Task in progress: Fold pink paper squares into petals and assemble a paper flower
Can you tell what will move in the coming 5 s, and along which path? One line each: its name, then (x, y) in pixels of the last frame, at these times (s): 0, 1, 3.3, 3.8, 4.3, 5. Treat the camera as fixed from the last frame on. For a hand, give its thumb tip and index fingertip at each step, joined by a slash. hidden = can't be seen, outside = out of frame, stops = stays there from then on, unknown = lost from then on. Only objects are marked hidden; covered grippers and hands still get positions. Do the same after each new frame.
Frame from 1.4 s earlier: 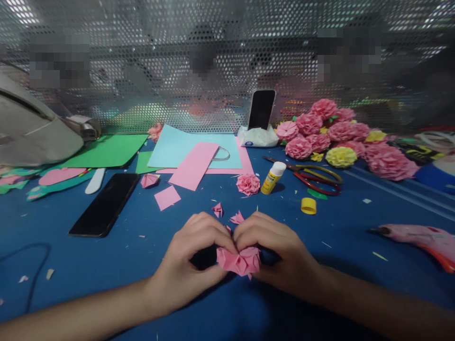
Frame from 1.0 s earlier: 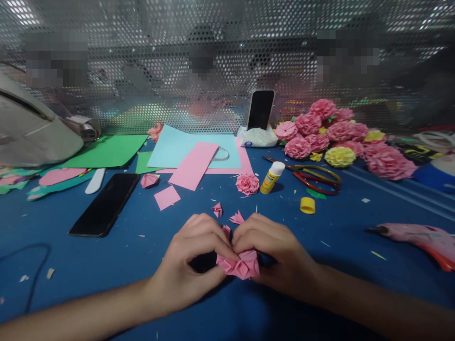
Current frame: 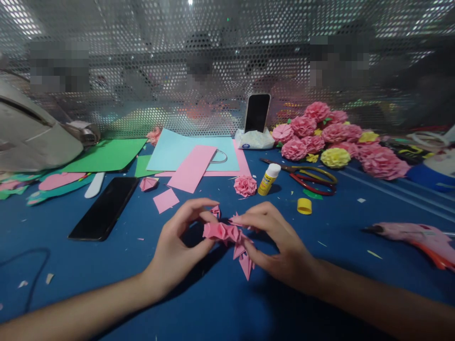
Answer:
round pink folded paper flower: (225, 233) (231, 251) (201, 186) stops
folded pink paper petal: (246, 265) (246, 265) (246, 265) (246, 265) (246, 265) (245, 278)
left hand: (218, 234)/(219, 208) (237, 256)/(232, 252) (219, 300)/(231, 306) (222, 309)/(234, 314) (214, 313)/(225, 310) (237, 312)/(258, 299)
right hand: (246, 235)/(232, 223) (240, 248)/(244, 255) unknown

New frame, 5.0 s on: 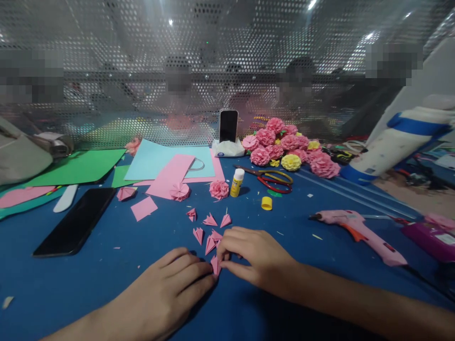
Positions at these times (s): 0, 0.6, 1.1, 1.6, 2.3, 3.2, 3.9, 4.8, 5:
left hand: (204, 291)/(223, 280) (206, 288)/(223, 278) (202, 279)/(220, 283) (204, 282)/(222, 280) (204, 277)/(219, 281) (202, 281)/(221, 279) (201, 278)/(215, 281) (205, 288)/(224, 279) (207, 294)/(224, 279)
right hand: (222, 264)/(221, 263) (223, 265)/(220, 264) (221, 259)/(222, 264) (218, 259)/(223, 267) (232, 253)/(228, 271) (219, 259)/(217, 262) (218, 259)/(220, 269) (227, 228)/(230, 236) (236, 210)/(235, 207)

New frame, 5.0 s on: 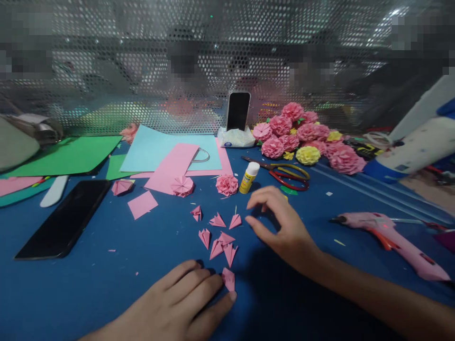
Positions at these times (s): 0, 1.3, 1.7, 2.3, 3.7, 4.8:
yellow glue stick: (249, 178) (254, 261) (246, 265) (242, 263) (268, 205) (260, 194)
folded pink paper petal: (228, 278) (235, 281) hidden hidden (235, 281) (236, 286)
left hand: (217, 314)/(236, 294) (218, 335)/(240, 305) (215, 331)/(240, 306) (215, 337)/(237, 305) (215, 339)/(240, 305) (198, 264)/(212, 264)
right hand: (251, 213)/(250, 209) (232, 266)/(254, 266) (224, 270)/(247, 265) (227, 270)/(247, 266) (275, 213)/(258, 195) (239, 240)/(234, 235)

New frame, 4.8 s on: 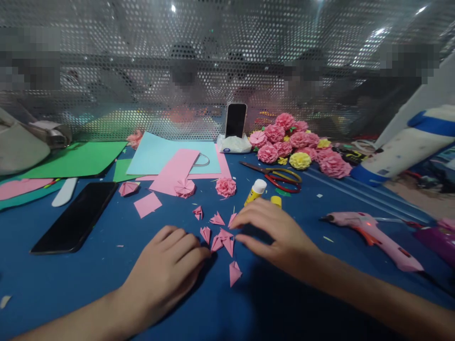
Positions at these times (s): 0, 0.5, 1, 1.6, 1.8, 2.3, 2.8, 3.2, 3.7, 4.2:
left hand: (201, 255)/(213, 257) (202, 249)/(195, 259) (206, 230)/(198, 254) (218, 245)/(223, 272) (223, 244)/(227, 283) (225, 244)/(237, 267) (225, 247)/(237, 266) (224, 248)/(230, 277) (223, 249)/(236, 272) (224, 248)/(238, 268)
right hand: (237, 234)/(232, 230) (218, 244)/(221, 242) (214, 247)/(220, 248) (219, 238)/(222, 239) (217, 240)/(220, 238) (216, 239)/(218, 239) (214, 243)/(219, 241) (218, 245)/(223, 251) (215, 244)/(224, 248) (211, 242)/(218, 244)

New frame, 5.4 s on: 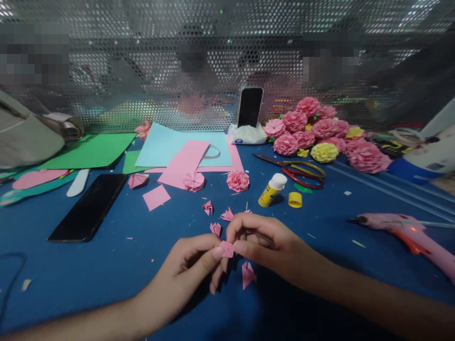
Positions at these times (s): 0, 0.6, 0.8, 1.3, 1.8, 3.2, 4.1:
folded pink paper petal: (248, 275) (248, 275) (248, 275) (248, 275) (248, 275) (247, 295) (226, 260)
folded pink paper petal: (227, 249) (229, 261) (230, 268) (230, 263) (231, 258) (251, 243) (243, 248)
left hand: (229, 243)/(222, 281) (228, 261)/(217, 288) (225, 269)/(212, 289) (221, 279)/(218, 295) (227, 252)/(214, 283) (254, 311)/(252, 292) (228, 264)/(235, 244)
right hand: (230, 244)/(231, 248) (223, 267)/(231, 261) (224, 274)/(232, 266) (223, 273)/(238, 272) (229, 244)/(227, 246) (250, 252)/(245, 252) (241, 256)/(236, 257)

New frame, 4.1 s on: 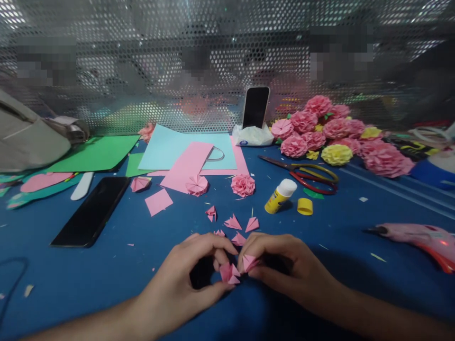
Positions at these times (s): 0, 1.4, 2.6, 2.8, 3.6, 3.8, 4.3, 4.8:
folded pink paper petal: (230, 274) (233, 282) (238, 275) (242, 272) (238, 267) (237, 270) (237, 270) (233, 271)
folded pink paper petal: (248, 262) (243, 289) (243, 279) (246, 269) (242, 264) (240, 266) (240, 268) (236, 273)
left hand: (231, 278)/(239, 258) (226, 278)/(238, 273) (233, 275)/(248, 269) (233, 262)/(245, 273) (249, 274)/(245, 303) (243, 268)/(242, 298) (243, 267)/(242, 296) (240, 277)/(233, 305)
right hand: (246, 272)/(240, 272) (243, 308)/(255, 296) (239, 278)/(251, 288) (244, 273)/(254, 267) (251, 269)/(247, 275) (246, 264)/(245, 274) (242, 267)/(244, 277) (237, 276)/(236, 279)

